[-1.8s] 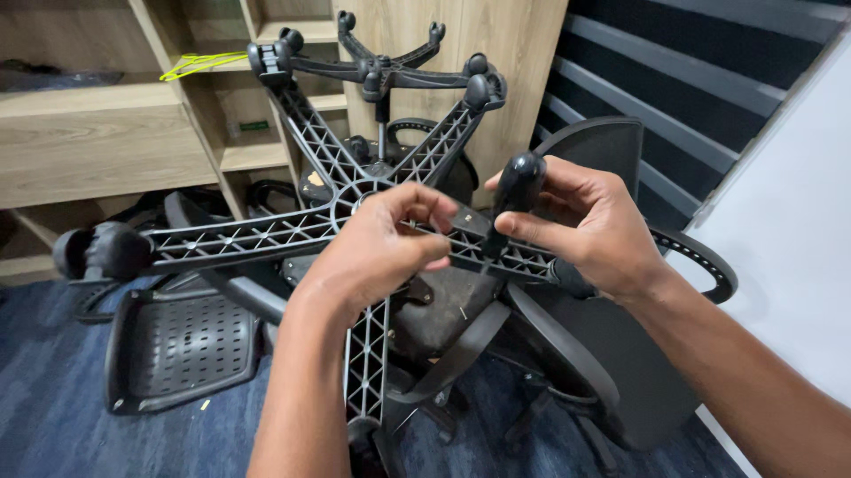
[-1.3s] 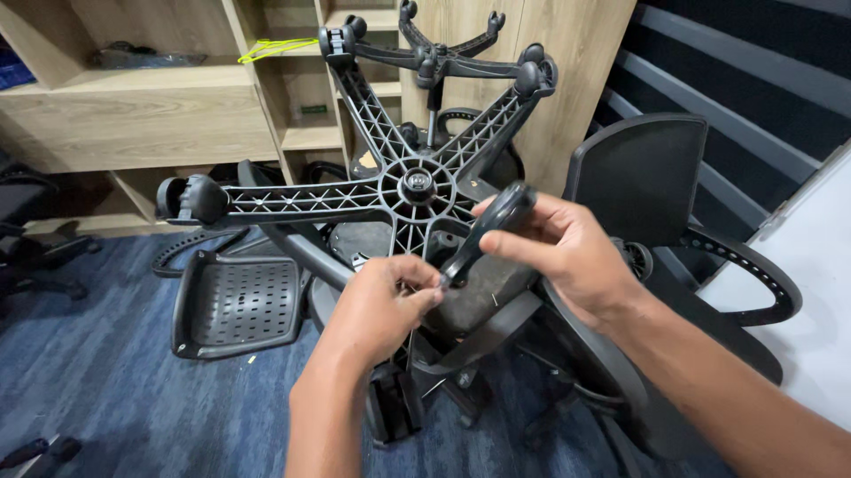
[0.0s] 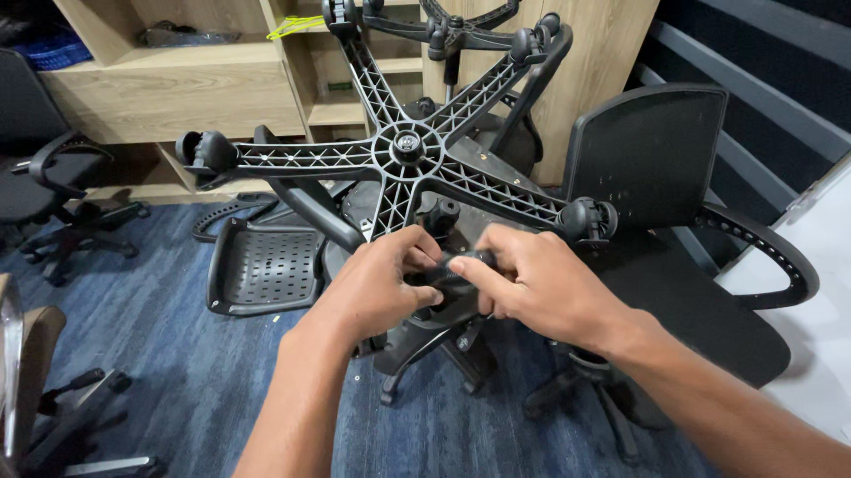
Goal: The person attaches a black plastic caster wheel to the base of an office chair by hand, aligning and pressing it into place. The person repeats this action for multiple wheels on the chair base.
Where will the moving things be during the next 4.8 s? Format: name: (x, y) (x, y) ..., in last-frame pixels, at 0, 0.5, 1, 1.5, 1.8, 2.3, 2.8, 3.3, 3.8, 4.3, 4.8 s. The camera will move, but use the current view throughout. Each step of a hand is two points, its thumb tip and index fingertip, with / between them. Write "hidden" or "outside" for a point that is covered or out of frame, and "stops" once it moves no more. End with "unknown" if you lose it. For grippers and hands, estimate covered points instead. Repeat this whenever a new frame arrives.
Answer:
black-handled screwdriver: (449, 272) (447, 273) (449, 276) (456, 271) (437, 272) (427, 265) (425, 260) (431, 252) (436, 256) (445, 255) (443, 259)
left hand: (439, 299)/(433, 263) (444, 309)/(444, 258) (430, 314)/(440, 269) (431, 308)/(434, 275) (421, 292)/(439, 273) (416, 294)/(423, 260) (409, 283)/(430, 259) (413, 295)/(412, 262) (417, 288)/(417, 262) (430, 294)/(432, 265) (430, 285)/(439, 269)
right hand: (459, 267)/(476, 278) (463, 258)/(485, 284) (465, 277)/(501, 302) (459, 276)/(492, 292) (433, 284)/(430, 250) (426, 271)/(424, 239) (417, 259)/(421, 245) (438, 244)/(468, 248) (437, 249)/(479, 250) (413, 258)/(432, 241) (441, 269)/(453, 240)

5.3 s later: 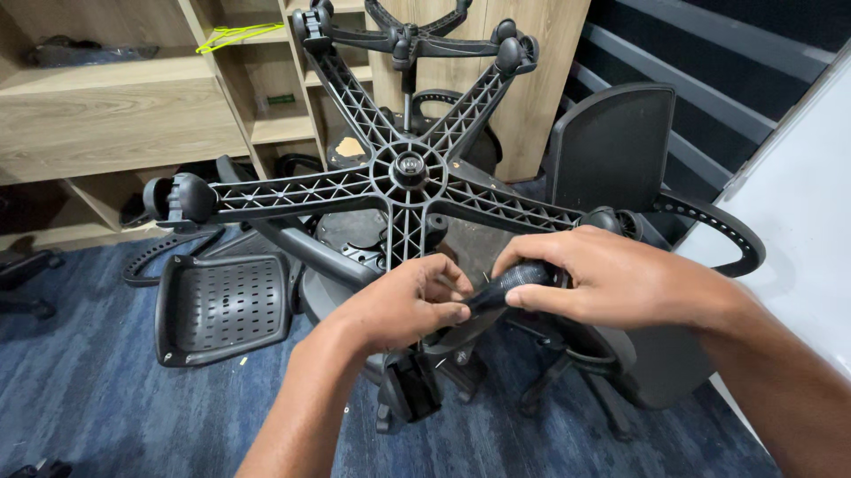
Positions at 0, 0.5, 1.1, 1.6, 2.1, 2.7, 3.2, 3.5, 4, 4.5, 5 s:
black-handled screwdriver: (495, 291) (490, 283) (494, 288) (495, 285) (501, 291) (488, 281) (489, 275) (494, 280) (485, 270) (480, 270) (491, 271)
left hand: (479, 314)/(476, 295) (477, 323)/(469, 296) (470, 317)/(468, 300) (477, 306)/(469, 295) (481, 309)/(478, 303) (466, 305)/(472, 298) (480, 310)/(479, 298) (482, 316)/(467, 283) (480, 297)/(462, 277) (473, 302)/(453, 273) (478, 307)/(460, 278)
right hand: (494, 296)/(486, 279) (508, 268)/(525, 277) (500, 276)/(508, 282) (509, 293)/(501, 267) (525, 290)/(508, 277) (510, 261)/(516, 272) (501, 268)/(506, 274) (494, 279)/(475, 244) (494, 282)/(477, 243) (496, 277)/(480, 242) (501, 296)/(493, 257)

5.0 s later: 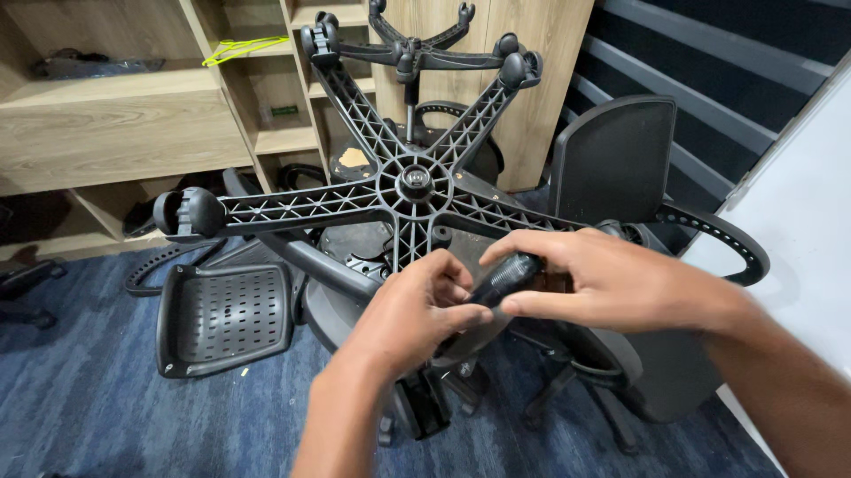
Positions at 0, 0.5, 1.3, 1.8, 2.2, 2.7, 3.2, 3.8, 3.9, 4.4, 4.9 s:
black-handled screwdriver: (495, 284) (486, 273) (478, 260) (459, 254) (442, 246) (447, 251) (447, 254) (470, 262) (473, 265) (487, 279) (483, 293)
left hand: (482, 321)/(463, 291) (470, 316)/(449, 281) (465, 286)/(460, 264) (457, 283)/(448, 255) (444, 279)/(430, 250) (443, 286)/(431, 264) (455, 287)/(432, 251) (467, 291)/(452, 267) (465, 306)/(440, 279) (471, 330)/(451, 297) (472, 331)/(467, 311)
right hand: (506, 310)/(497, 271) (500, 281)/(490, 256) (465, 252)/(505, 261) (462, 244)/(471, 253) (451, 233)/(431, 218) (457, 241)/(442, 220) (460, 241)/(436, 235) (455, 262)/(441, 255) (473, 260)/(468, 257) (488, 284)/(521, 290) (477, 303)/(487, 284)

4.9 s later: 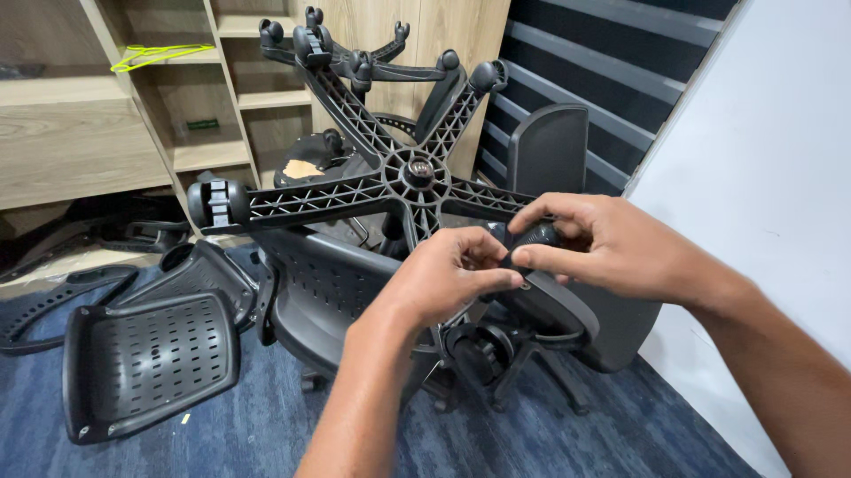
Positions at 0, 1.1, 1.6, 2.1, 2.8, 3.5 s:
black-handled screwdriver: (523, 251) (520, 259) (519, 184) (488, 190) (449, 178) (449, 180)
left hand: (519, 283)/(504, 272) (510, 292)/(502, 277) (502, 213)/(488, 179) (470, 203)/(464, 171) (439, 201)/(435, 173) (437, 205)/(433, 179)
right hand: (525, 257)/(523, 244) (540, 277)/(498, 257) (535, 204)/(514, 172) (501, 208)/(485, 172) (447, 182)/(473, 174) (469, 182)/(454, 162)

